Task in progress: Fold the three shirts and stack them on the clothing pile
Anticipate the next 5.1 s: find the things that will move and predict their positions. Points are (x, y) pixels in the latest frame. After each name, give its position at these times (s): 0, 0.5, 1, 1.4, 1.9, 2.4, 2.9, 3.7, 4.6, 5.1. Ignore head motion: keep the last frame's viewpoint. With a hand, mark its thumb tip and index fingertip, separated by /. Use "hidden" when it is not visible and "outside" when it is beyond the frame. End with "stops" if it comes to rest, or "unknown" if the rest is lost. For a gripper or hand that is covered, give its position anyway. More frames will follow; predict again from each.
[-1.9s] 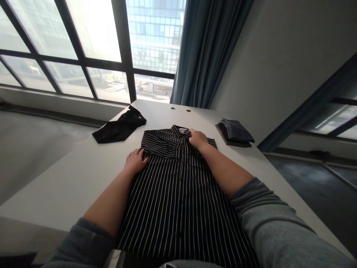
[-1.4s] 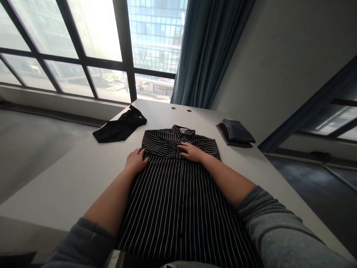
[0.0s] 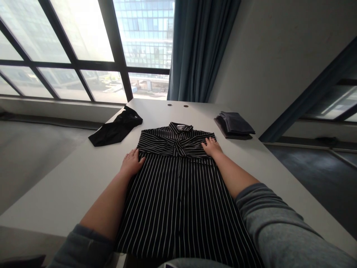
black shirt with white stripes: (179, 185) (179, 185) (179, 185) (179, 185) (179, 185) (179, 185) (180, 185) (178, 179) (168, 173) (168, 173)
left hand: (144, 157)/(139, 149) (143, 156)/(139, 149) (143, 155)/(139, 148) (145, 148)/(141, 142) (135, 162)/(133, 154) (114, 208)/(110, 211) (110, 210)/(109, 206) (112, 206)/(114, 200) (113, 209)/(116, 200) (112, 214)/(113, 203)
right hand: (202, 142)/(207, 138) (202, 141)/(208, 136) (175, 137)/(176, 132) (175, 133)/(176, 129) (183, 133)/(183, 128) (214, 181)/(207, 170) (213, 180)/(207, 169) (170, 140)/(170, 142) (146, 130)/(145, 130) (155, 124)/(153, 125)

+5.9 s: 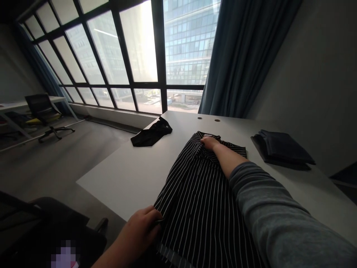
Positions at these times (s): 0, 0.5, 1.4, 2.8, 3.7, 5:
black shirt with white stripes: (204, 190) (205, 193) (206, 193) (205, 189) (197, 188) (196, 189)
left hand: (154, 226)/(161, 224) (162, 238)/(167, 240) (183, 215)/(185, 195) outside outside (194, 245)/(196, 250)

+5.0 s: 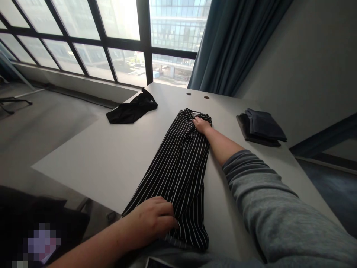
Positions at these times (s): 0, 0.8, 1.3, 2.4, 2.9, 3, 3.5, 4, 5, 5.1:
black shirt with white stripes: (180, 167) (182, 170) (180, 171) (193, 172) (194, 174) (194, 172) (196, 169) (193, 171) stops
left hand: (174, 224)/(176, 227) (170, 207)/(170, 189) (171, 212)/(169, 214) (265, 263)/(262, 260) (197, 146)/(196, 146) (194, 139)/(196, 136) (204, 129)/(203, 128) (202, 149)/(206, 147) (204, 153)/(206, 153) (205, 155)/(207, 155)

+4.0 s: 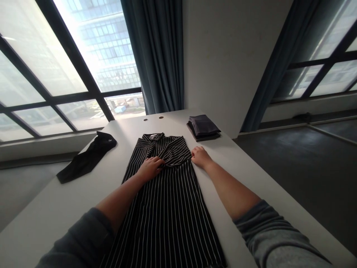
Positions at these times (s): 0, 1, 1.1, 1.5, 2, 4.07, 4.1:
black shirt with white stripes: (162, 192) (161, 192) (161, 192) (163, 191) (163, 189) (145, 194) (144, 194)
left hand: (161, 168)/(164, 164) (163, 171)/(166, 170) (164, 172)/(167, 171) (165, 168)/(164, 160) (162, 165)/(160, 156) (136, 244)/(133, 243) (135, 245)/(132, 244)
right hand: (194, 156)/(192, 157) (196, 157)/(191, 159) (197, 157)/(191, 158) (180, 146)/(179, 141) (177, 146)/(180, 139) (155, 145)/(155, 145) (154, 145)/(155, 145)

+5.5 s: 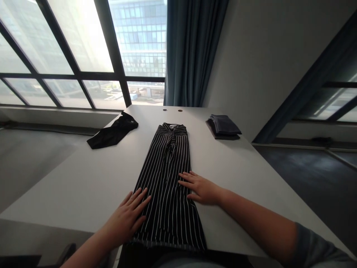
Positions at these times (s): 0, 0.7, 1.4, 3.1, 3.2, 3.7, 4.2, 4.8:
black shirt with white stripes: (168, 177) (168, 177) (169, 176) (173, 166) stops
left hand: (145, 215)/(153, 197) (160, 207)/(164, 191) (167, 145)/(167, 140) (152, 134)/(153, 130) (154, 145)/(156, 139) (162, 201)/(167, 182) (141, 233)/(153, 214) (137, 217)/(139, 219)
right hand: (188, 198)/(178, 183) (190, 251)/(174, 220) (183, 141)/(182, 137) (187, 139)/(185, 133) (186, 148)/(183, 141) (186, 202)/(179, 182) (202, 219)/(189, 207) (212, 223)/(200, 220)

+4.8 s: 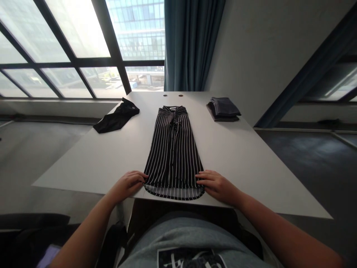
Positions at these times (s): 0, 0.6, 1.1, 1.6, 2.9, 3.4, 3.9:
black shirt with white stripes: (174, 147) (175, 148) (174, 149) (174, 150) (175, 141) stops
left hand: (143, 183)/(145, 184) (144, 186)/(151, 183) (138, 186)/(150, 184) (137, 187)/(149, 185) (154, 139)/(153, 143) (158, 143)/(158, 142) (164, 162)/(165, 161)
right hand: (205, 187)/(196, 184) (210, 188)/(199, 185) (210, 187)/(199, 189) (213, 191)/(201, 188) (195, 139)/(196, 140) (190, 145)/(189, 146) (193, 162)/(191, 163)

